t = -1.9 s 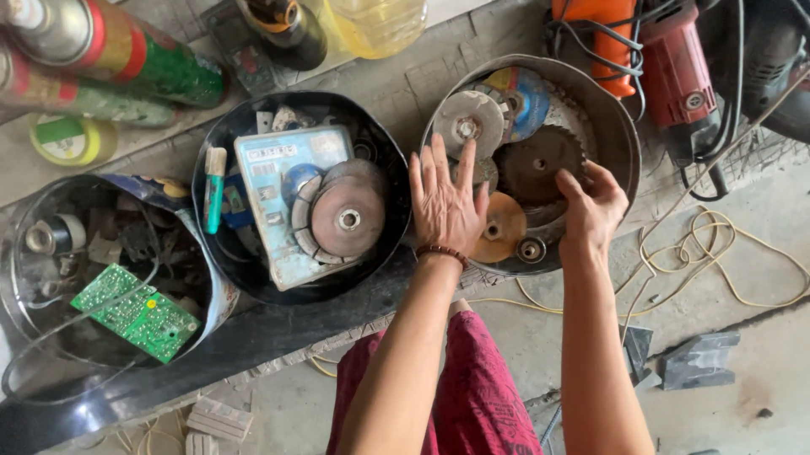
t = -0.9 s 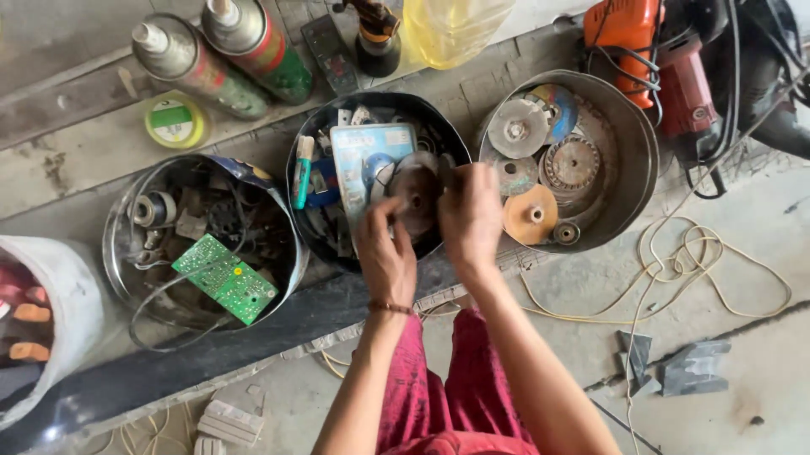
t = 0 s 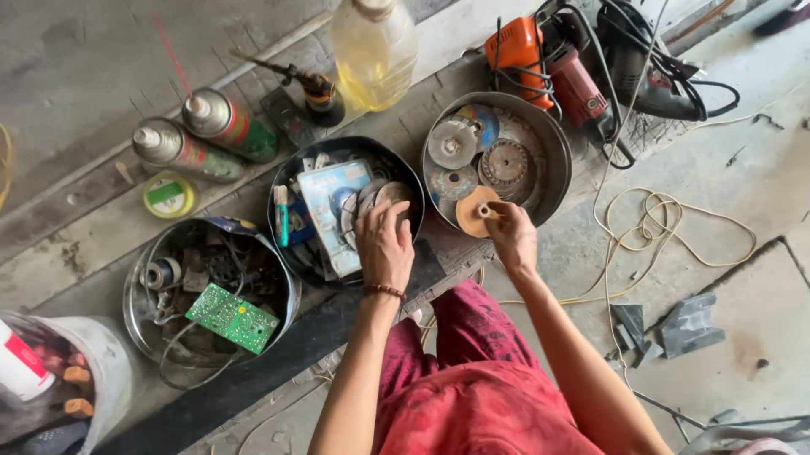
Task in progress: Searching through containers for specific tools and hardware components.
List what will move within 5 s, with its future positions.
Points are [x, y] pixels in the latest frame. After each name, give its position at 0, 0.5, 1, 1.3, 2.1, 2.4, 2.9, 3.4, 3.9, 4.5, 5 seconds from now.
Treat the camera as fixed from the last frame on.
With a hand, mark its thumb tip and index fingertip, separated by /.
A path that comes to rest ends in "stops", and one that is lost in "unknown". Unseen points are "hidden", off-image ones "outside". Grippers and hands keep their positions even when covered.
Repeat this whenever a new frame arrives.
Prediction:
grey metal grinding disc: [452, 144] [452, 144] [447, 149] [455, 144] [457, 150] [470, 147] [471, 147] [369, 216] [376, 208] [388, 202] [388, 202]
blue and yellow labelled disc: [477, 126] [477, 126] [476, 124] [479, 117] [482, 119] [500, 121] [508, 130] [404, 193] [406, 198] hidden hidden
lavender sanding disc: hidden hidden hidden hidden hidden hidden [432, 142] [339, 214] [346, 201] [357, 195] [357, 195]
left hand: [407, 221]/[402, 203] [460, 180]/[449, 161] [450, 161]/[424, 154] [450, 148]/[425, 146] [447, 150]/[427, 151] [461, 145]/[438, 140] [472, 147]/[412, 128] [371, 210]/[323, 199] [377, 204]/[321, 188] [416, 193]/[385, 151] [481, 202]/[462, 155]
right hand: [486, 220]/[491, 202] [485, 140]/[504, 123] [481, 119]/[490, 116] [482, 108]/[498, 111] [471, 128]/[483, 119] [490, 129]/[499, 118] [500, 138]/[498, 135] [397, 197]/[400, 193] [490, 169]/[494, 154] [492, 175]/[526, 140] [493, 167]/[529, 132]

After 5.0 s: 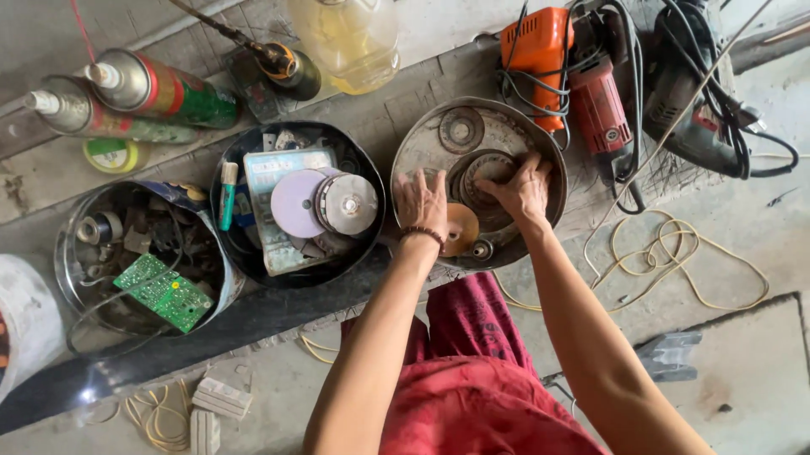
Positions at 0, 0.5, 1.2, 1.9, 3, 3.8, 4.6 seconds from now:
orange backing pad: [456, 229] [456, 229] [456, 229] [456, 229] [446, 242] hidden [322, 230]
pale segmented cutting disc: hidden hidden hidden [408, 182] [338, 229] [284, 241] [271, 227]
rusty ring-patterned cutting disc: [461, 130] [461, 130] [454, 128] [459, 150] [428, 222] [431, 242] [314, 201]
left hand: [451, 225]/[440, 169] [448, 216]/[438, 169] [429, 183]/[421, 172] [386, 181]/[382, 167] [314, 234]/[305, 221] [266, 241]/[254, 229] [264, 222]/[258, 212]
right hand: [477, 185]/[529, 154] [482, 164]/[530, 149] [456, 135]/[488, 124] [466, 157]/[479, 147] [430, 234]/[437, 191] [434, 261]/[445, 226] [312, 233]/[334, 187]

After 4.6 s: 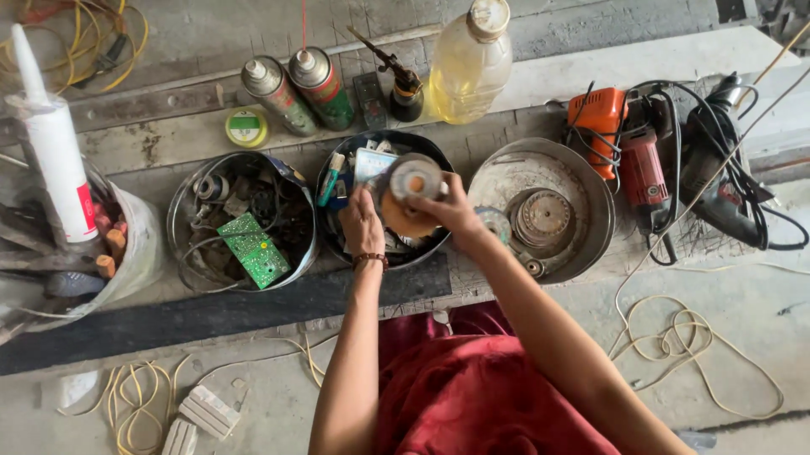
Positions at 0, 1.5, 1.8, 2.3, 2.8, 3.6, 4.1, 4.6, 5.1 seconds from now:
orange backing pad: [410, 210] [415, 194] [412, 195] [414, 199] [416, 206] [417, 191] [418, 182] stops
worn green-grey grinding disc: hidden [488, 228] [492, 231] [507, 200] [426, 167] hidden hidden hidden hidden
left hand: [368, 192]/[360, 186] [424, 208]/[421, 177] [421, 206]/[421, 179] [415, 206]/[416, 180] [424, 207]/[407, 187] [450, 177]/[440, 149] [524, 184]/[522, 165] [535, 221]/[511, 205] [538, 216]/[505, 212]
right hand: [413, 202]/[430, 176] [483, 232]/[505, 195] [488, 234]/[496, 203] [505, 197]/[516, 190] [452, 160]/[450, 169] [495, 180]/[497, 180] [550, 218]/[576, 216] [551, 213]/[575, 221] [550, 213]/[572, 223]

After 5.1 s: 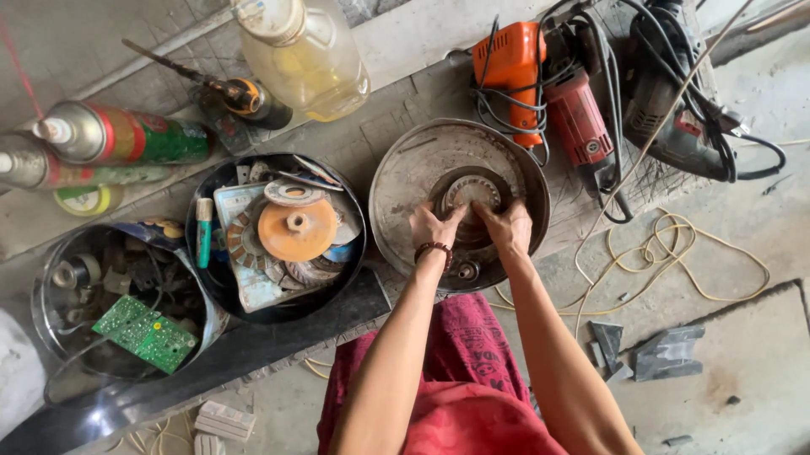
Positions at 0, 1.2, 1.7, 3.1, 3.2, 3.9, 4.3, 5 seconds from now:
stack of rusty slotted cutting discs: [472, 200] [330, 285] [291, 280] [297, 288] stops
large thin brown disc: [471, 206] [471, 206] [471, 206] [471, 206] [471, 206] [473, 185] [468, 171] [471, 178]
thin metal drill bit: [419, 144] [419, 144] [419, 144] [419, 144] [419, 144] [419, 144] [419, 144] [426, 167]
left hand: [464, 207]/[429, 206] [315, 309]/[287, 289] [265, 296]/[237, 277] [429, 228]/[420, 218] [430, 228]/[419, 219] [435, 190]/[418, 181] [423, 165]/[411, 146] [421, 166]/[418, 171]
right hand: [476, 203]/[507, 202] [348, 290]/[350, 280] [308, 285]/[323, 263] [493, 222]/[490, 226] [491, 223]/[487, 227] [481, 207]/[478, 216] [476, 218]/[485, 202] [485, 223]/[481, 211]

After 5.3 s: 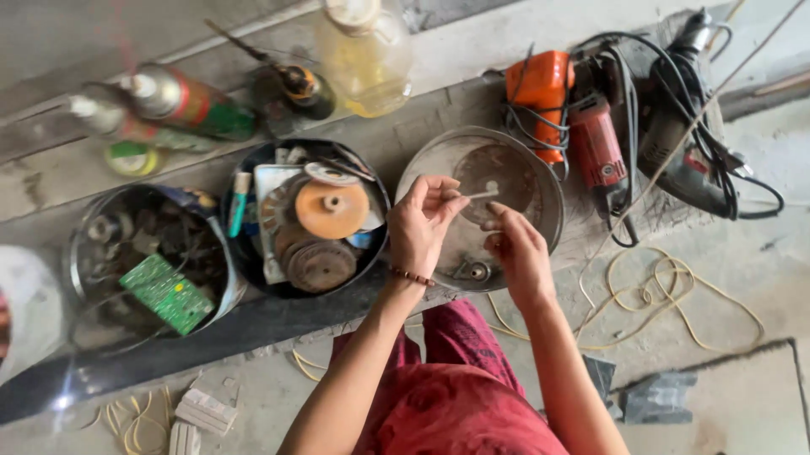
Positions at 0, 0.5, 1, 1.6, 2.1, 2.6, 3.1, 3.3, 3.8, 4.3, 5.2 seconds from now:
thin metal drill bit: [473, 196] [403, 234] [272, 272] [169, 314] [191, 277] hidden hidden hidden hidden hidden hidden
round metal fitting: [477, 270] [477, 270] [477, 270] [477, 270] [477, 270] [476, 272] [474, 273] [473, 274] [473, 267] [447, 251] [283, 304]
left hand: [463, 197]/[450, 186] [379, 255]/[343, 218] [126, 336]/[119, 318] [28, 380]/[15, 366] [57, 379]/[42, 367] [96, 346]/[84, 331] [234, 289]/[229, 268] [269, 295]/[265, 274] [286, 280]/[282, 260] [309, 273]/[304, 255] [226, 381]/[212, 319]
right hand: [506, 217]/[492, 207] [444, 234]/[434, 239] [288, 285]/[280, 309] [181, 323]/[183, 337] [204, 286]/[207, 299] [230, 303]/[231, 316] [400, 282]/[408, 273] [453, 280]/[467, 265] [468, 280]/[472, 269] [465, 271]/[454, 258] [293, 312]/[280, 314]

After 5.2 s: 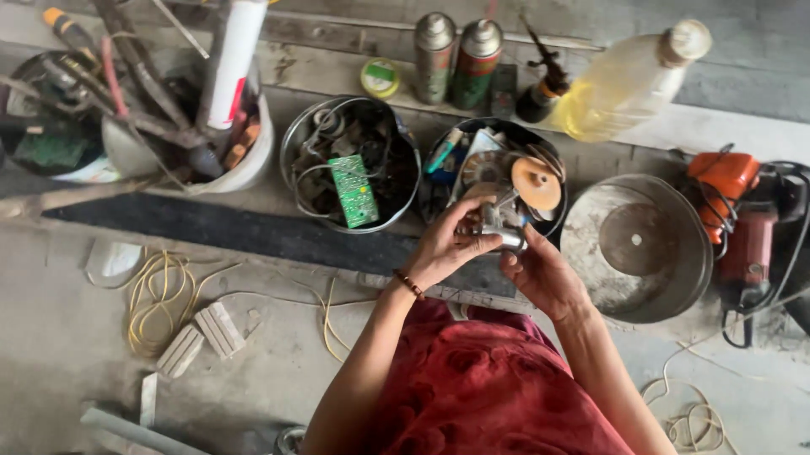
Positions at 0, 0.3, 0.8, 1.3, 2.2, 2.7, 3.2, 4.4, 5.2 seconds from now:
round metal fitting: [499, 227] [437, 220] [387, 191] [397, 172] hidden hidden hidden hidden hidden
left hand: [498, 244]/[492, 199] [450, 232]/[445, 202] [378, 178]/[377, 170] [388, 166]/[389, 161] [418, 177]/[420, 169] [472, 187]/[473, 181] [513, 165]/[504, 155] [469, 192]/[464, 169] [479, 162]/[471, 148]
right hand: [533, 229]/[511, 228] [473, 233]/[468, 228] [400, 218]/[402, 205] [417, 238]/[419, 220] [514, 238]/[511, 230] [551, 241]/[551, 234] [560, 235]/[557, 230] [537, 230]/[535, 224] [522, 250]/[523, 241]

